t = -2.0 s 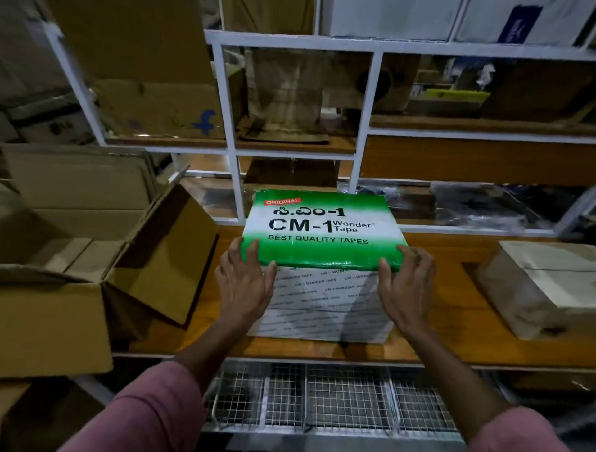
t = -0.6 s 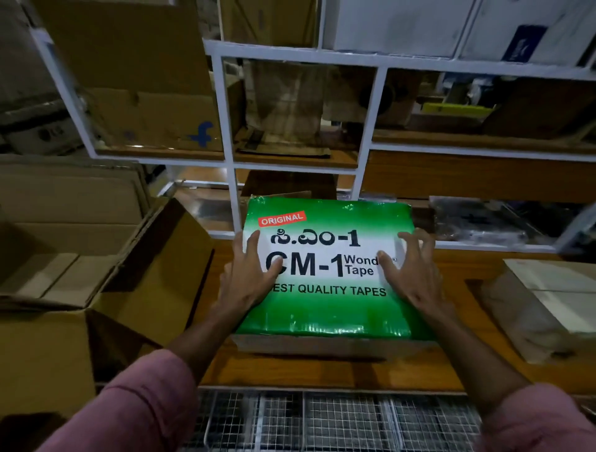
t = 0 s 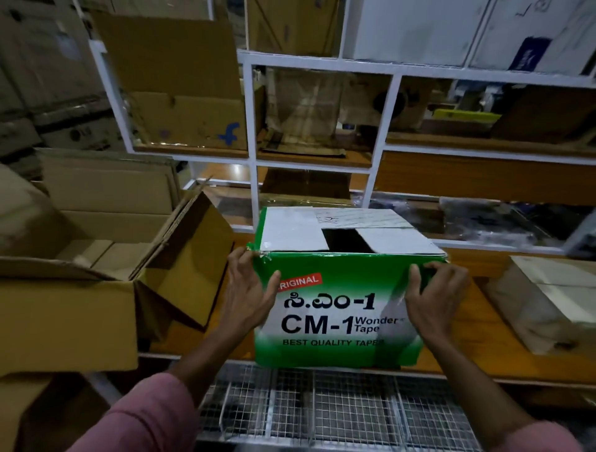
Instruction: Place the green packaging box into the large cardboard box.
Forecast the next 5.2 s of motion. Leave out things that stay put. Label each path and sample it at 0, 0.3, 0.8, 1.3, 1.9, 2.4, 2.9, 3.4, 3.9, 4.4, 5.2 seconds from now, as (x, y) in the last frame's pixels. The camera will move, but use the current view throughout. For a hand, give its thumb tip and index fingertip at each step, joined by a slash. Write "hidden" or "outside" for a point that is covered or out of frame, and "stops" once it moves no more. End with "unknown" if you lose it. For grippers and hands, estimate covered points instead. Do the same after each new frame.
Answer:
green and white CM-1 tape box: (341, 284) (343, 290) (342, 289) (336, 298) (332, 292) (333, 283) (342, 274) (344, 167) (312, 101) (236, 78) outside
left hand: (278, 272)/(257, 256) (285, 264)/(261, 243) (286, 260)/(279, 253) (280, 274)/(278, 260) (295, 260)/(276, 243) (296, 249)/(281, 230) (303, 245)/(289, 226) (297, 143)/(282, 115) (254, 87)/(233, 50) (158, 64)/(136, 21) outside
right hand: (415, 267)/(429, 272) (419, 263)/(438, 255) (396, 272)/(404, 261) (385, 280)/(398, 269) (373, 264)/(388, 242) (370, 254)/(382, 237) (378, 242)/(392, 228) (396, 141)/(412, 121) (370, 88)/(384, 65) (296, 64)/(313, 40) (25, 93)/(57, 71)

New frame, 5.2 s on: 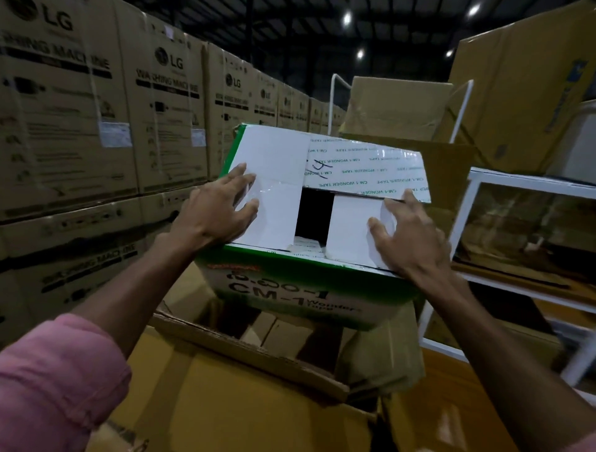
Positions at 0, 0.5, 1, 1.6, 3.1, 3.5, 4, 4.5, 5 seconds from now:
green and white CM-1 tape box: (312, 228) (271, 286) (274, 303) (272, 307) (265, 299) (250, 304) (255, 299) (259, 303) (257, 296)
left hand: (259, 200)/(255, 171) (243, 252)/(238, 241) (253, 282)/(245, 264) (249, 283)/(242, 269) (237, 263)/(228, 245) (223, 274)/(218, 256) (226, 272)/(226, 260) (227, 275)/(226, 260) (240, 281)/(236, 277)
right hand: (371, 218)/(387, 198) (312, 277)/(329, 269) (308, 291)/(322, 284) (299, 299)/(300, 295) (281, 314)/(287, 301) (264, 303)/(270, 274) (285, 272)/(297, 250) (262, 302)/(269, 305) (272, 255)/(288, 251)

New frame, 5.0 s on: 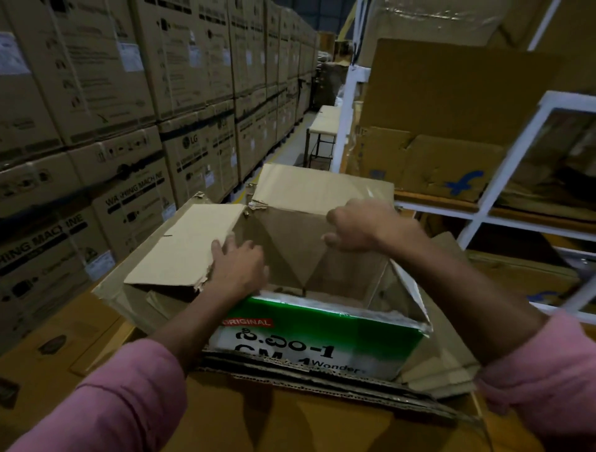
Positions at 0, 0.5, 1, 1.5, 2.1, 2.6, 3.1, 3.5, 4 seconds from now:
green and white CM-1 tape box: (307, 294) (307, 290) (307, 286) (338, 299) (326, 295) (331, 295) (320, 292) (258, 252) (258, 252)
left hand: (267, 268)/(256, 260) (353, 300)/(338, 294) (361, 298)/(336, 306) (387, 216)/(362, 228) (331, 273)/(320, 281) (345, 279)/(338, 289) (375, 302)/(370, 291) (528, 351)/(520, 314) outside
right hand: (321, 235)/(336, 224) (404, 276)/(419, 270) (410, 278)/(422, 266) (409, 221)/(385, 240) (333, 315)/(345, 330) (382, 311)/(363, 308) (421, 320)/(410, 314) (540, 349)/(532, 325) outside

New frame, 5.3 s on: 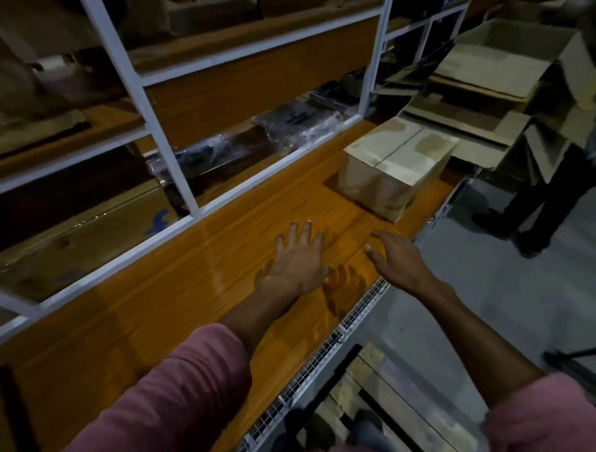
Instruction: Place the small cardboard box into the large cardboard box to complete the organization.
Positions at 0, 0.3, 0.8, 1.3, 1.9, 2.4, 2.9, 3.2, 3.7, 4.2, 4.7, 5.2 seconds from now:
small PICO cardboard box: (396, 168) (396, 168) (408, 154) (392, 164) (263, 241) (208, 280) (205, 286) (202, 295) (188, 281) (192, 279) (192, 281) (205, 298)
left hand: (332, 263)/(321, 230) (354, 236)/(344, 209) (390, 182)/(381, 162) (380, 189)/(367, 173) (219, 267)/(216, 259) (165, 299)/(150, 290) (166, 295)/(132, 281) (161, 304)/(111, 299) (159, 312)/(78, 305) (163, 321)/(95, 313) (150, 316)/(138, 321) (177, 374)/(165, 376)
right hand: (365, 247)/(372, 237) (381, 210)/(384, 211) (390, 163)/(388, 158) (378, 171)/(375, 166) (229, 265)/(238, 263) (223, 261)/(223, 245) (222, 262)/(237, 244) (218, 266)/(230, 236) (223, 269)/(226, 226) (239, 263)/(248, 230) (225, 262)/(233, 255) (265, 295)/(274, 283)

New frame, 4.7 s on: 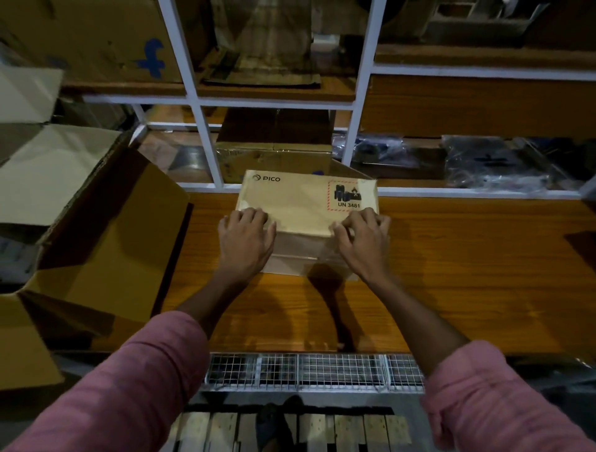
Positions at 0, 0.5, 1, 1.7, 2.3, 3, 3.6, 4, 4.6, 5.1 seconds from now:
small PICO cardboard box: (307, 222) (307, 240) (307, 266) (305, 276) (306, 259) (304, 252) (304, 250) (306, 261) (301, 284) (274, 183)
left hand: (272, 222)/(263, 221) (260, 269)/(254, 264) (262, 295)/(257, 283) (271, 291)/(265, 283) (272, 270)/(263, 243) (275, 243)/(262, 225) (280, 240)/(263, 218) (280, 248)/(265, 224) (267, 273)/(254, 245) (211, 174)/(184, 120)
right hand: (337, 224)/(346, 224) (347, 269)/(360, 267) (358, 298)/(361, 290) (343, 284)/(343, 280) (323, 261)/(333, 249) (330, 248)/(342, 230) (334, 240)/(344, 222) (335, 252)/(350, 237) (333, 271)/(348, 249) (328, 174)/(351, 130)

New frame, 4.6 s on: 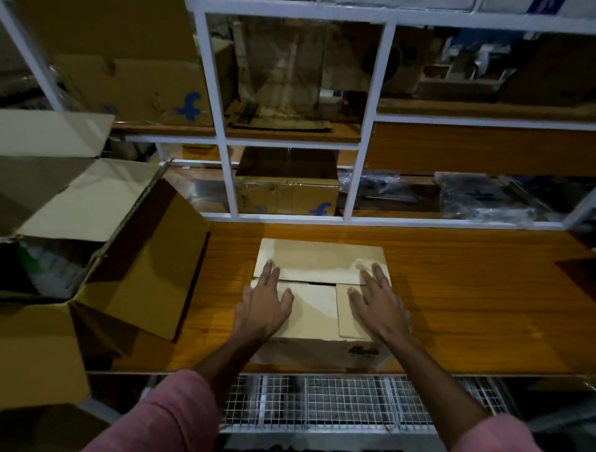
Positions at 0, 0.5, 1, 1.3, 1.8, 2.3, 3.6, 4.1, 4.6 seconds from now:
small PICO cardboard box: (321, 300) (311, 204) (153, 108) outside outside outside outside (9, 225) outside
left hand: (291, 289)/(277, 265) (262, 195)/(241, 154) (59, 79)/(14, 14) outside outside outside outside outside outside
right hand: (351, 288)/(363, 269) (355, 197)/(371, 163) (210, 85)/(233, 39) outside/(23, 11) outside outside outside/(11, 191) (27, 225)/(47, 203) outside/(20, 233)

